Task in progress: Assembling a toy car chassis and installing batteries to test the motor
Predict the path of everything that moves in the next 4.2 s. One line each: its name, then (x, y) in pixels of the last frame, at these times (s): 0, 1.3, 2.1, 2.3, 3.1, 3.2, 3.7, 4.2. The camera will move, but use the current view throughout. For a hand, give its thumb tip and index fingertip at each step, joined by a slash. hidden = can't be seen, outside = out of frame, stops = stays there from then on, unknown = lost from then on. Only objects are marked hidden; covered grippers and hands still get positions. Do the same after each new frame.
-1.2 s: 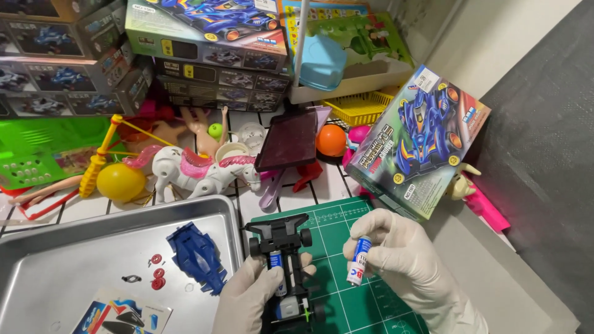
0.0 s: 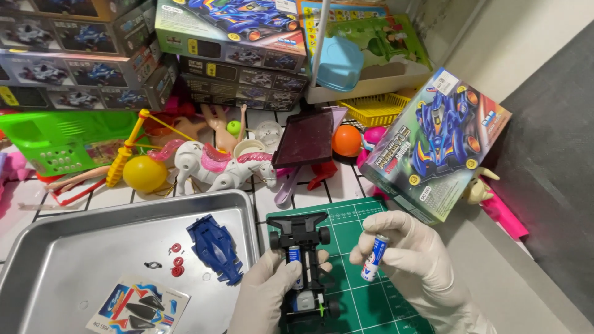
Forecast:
blue and white AA battery: (374, 258) (347, 266) (335, 284) (343, 283) (333, 280) (328, 279) (312, 264) (314, 260)
right hand: (381, 251)/(368, 226) (349, 262)/(353, 244) (338, 308)/(322, 252) (340, 303)/(330, 231) (337, 301)/(320, 264) (336, 297)/(317, 270) (333, 295)/(309, 273) (333, 294)/(310, 275)

